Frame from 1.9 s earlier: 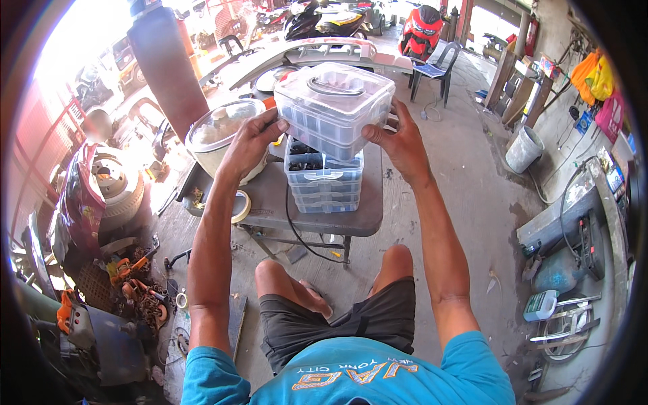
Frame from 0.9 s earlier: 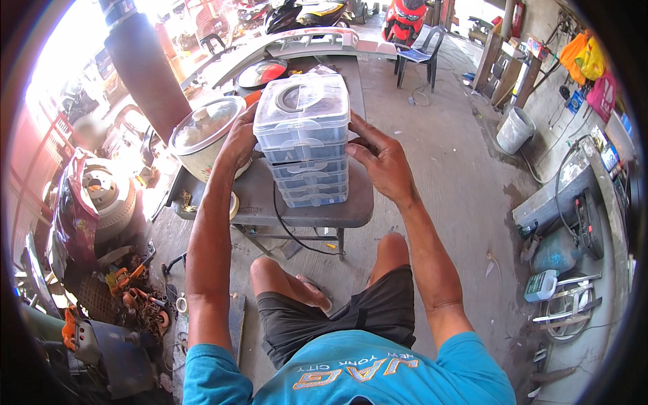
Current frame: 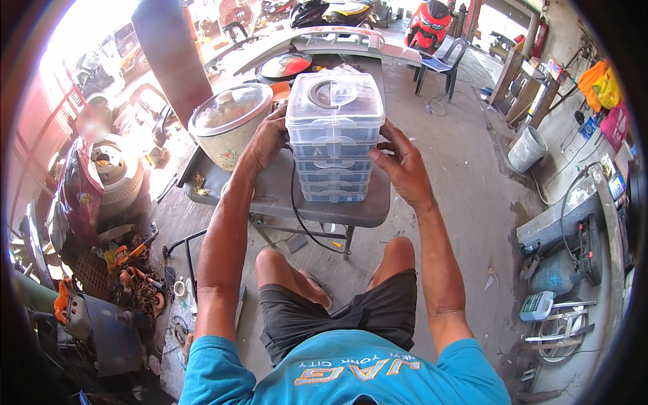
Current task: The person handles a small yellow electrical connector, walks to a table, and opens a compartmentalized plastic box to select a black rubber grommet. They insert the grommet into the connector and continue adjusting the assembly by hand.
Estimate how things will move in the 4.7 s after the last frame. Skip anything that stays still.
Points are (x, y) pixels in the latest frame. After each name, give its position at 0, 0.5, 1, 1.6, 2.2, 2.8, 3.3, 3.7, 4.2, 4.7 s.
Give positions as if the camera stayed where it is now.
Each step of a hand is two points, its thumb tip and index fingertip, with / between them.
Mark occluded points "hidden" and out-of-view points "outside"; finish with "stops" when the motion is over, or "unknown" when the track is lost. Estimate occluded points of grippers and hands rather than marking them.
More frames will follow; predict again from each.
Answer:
clear plastic organizer top section with lid and handle: (335, 113) (326, 116) (312, 119) (306, 116) (308, 123) (328, 113) (341, 114) (341, 113) (330, 108) (330, 109)
clear plastic organizer lower compartment trays: (334, 180) (334, 180) (334, 180) (334, 180) (334, 180) (334, 180) (325, 179) (324, 178) (337, 174) (346, 167)
left hand: (293, 122)/(301, 99) (290, 111)/(297, 101) (283, 115)/(289, 105) (242, 99)/(270, 101) (264, 91)/(288, 101) (277, 67)/(276, 75) (345, 100)/(324, 97) (341, 101)/(321, 102) (297, 168)/(269, 138) (319, 179)/(293, 160)
right hand: (368, 153)/(377, 120) (358, 167)/(373, 126) (345, 170)/(365, 135) (380, 94)/(367, 86) (356, 85)/(343, 83) (355, 185)/(355, 182) (343, 159)/(350, 165) (345, 155)/(354, 170) (380, 96)/(366, 103) (382, 121)/(368, 122)

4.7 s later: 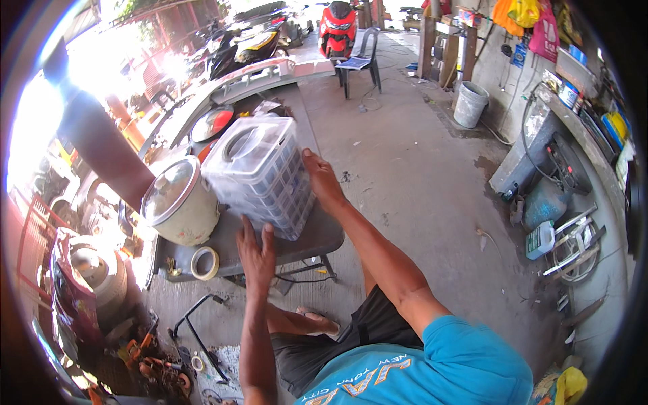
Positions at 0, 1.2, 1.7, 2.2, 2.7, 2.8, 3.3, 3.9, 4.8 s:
clear plastic organizer top section with lid and handle: (251, 160) (244, 150) (241, 152) (248, 148) (272, 137) (277, 130) (270, 116) (261, 128) (261, 128)
clear plastic organizer lower compartment trays: (285, 208) (266, 204) (261, 205) (266, 204) (291, 185) (296, 176) (282, 161) (279, 167) (279, 167)
small yellow electrical connector: hidden hidden hidden hidden hidden hidden hidden (297, 316) (304, 302)
left hand: (269, 226)/(241, 216) (224, 150)/(193, 160) (231, 158)/(209, 154) (237, 160)/(225, 168) (286, 193)/(262, 188) (293, 189)/(266, 182) (288, 185)/(277, 185) (287, 309)/(294, 290) (308, 324)/(316, 310)
right hand: (305, 149)/(296, 154) (282, 165)/(282, 151) (284, 163)/(280, 151) (295, 201)/(312, 170) (313, 184)/(322, 160) (317, 175)/(327, 152) (306, 152)/(320, 138) (332, 287)/(326, 271) (320, 319)/(312, 315)

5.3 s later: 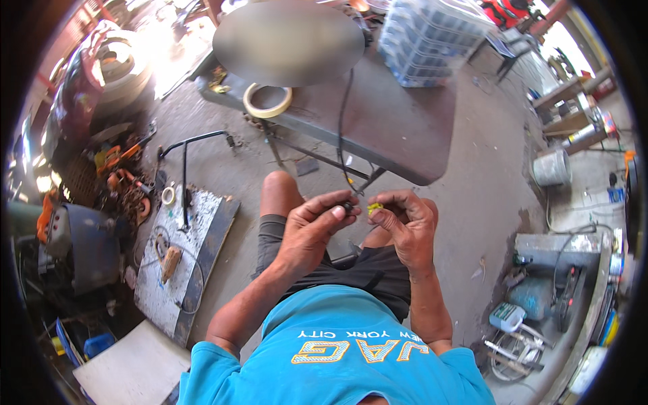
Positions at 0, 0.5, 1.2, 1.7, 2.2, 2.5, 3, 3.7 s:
small yellow electrical connector: (375, 209) (380, 207) (494, 173) (509, 178) (568, 125) (515, 33) outside outside
small black rubber grommet: (347, 208) (354, 208) (361, 162) hidden hidden hidden hidden hidden
left hand: (338, 210)/(347, 194) (342, 212)/(355, 199) (357, 151)/(355, 150) (496, 183)/(492, 193) (559, 72)/(542, 89) (472, 14)/(460, 33) outside/(355, 8) outside/(383, 20)
right hand: (375, 213)/(378, 201) (388, 209)/(386, 197) (500, 177)/(500, 167) (514, 176)/(507, 169) (571, 124)/(563, 117) (528, 42)/(503, 24) outside outside

